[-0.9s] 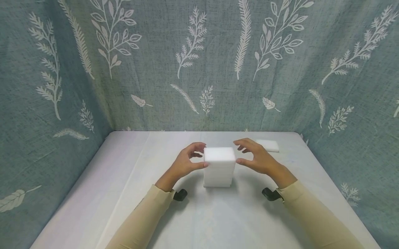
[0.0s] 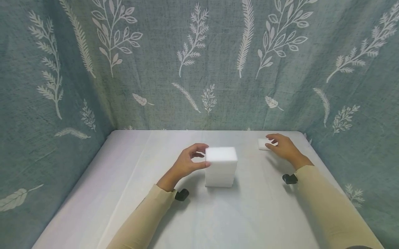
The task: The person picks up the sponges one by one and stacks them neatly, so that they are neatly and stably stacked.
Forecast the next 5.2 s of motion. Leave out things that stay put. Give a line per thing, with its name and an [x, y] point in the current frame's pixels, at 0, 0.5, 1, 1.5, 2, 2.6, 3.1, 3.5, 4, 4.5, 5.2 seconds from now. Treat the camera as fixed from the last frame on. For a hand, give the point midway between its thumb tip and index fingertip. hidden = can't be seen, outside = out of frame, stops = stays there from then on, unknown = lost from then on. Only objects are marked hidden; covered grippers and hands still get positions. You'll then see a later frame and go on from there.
white rectangular sponge: [269, 145] [269, 145] [268, 145] [269, 145] [267, 145] [265, 146] [264, 146] [262, 145] [259, 142] [252, 141] [243, 144]
right hand: [260, 140] [266, 142] [266, 146] [266, 146] [264, 146] [261, 146] [260, 147] [258, 147] [255, 145] [249, 144] [241, 148]

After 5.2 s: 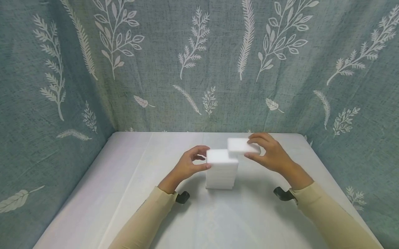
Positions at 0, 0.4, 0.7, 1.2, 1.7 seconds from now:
white rectangular sponge: [244, 146] [236, 149] [232, 150] [227, 152] [223, 153]
right hand: [241, 149] [234, 151] [230, 152] [224, 154] [221, 155]

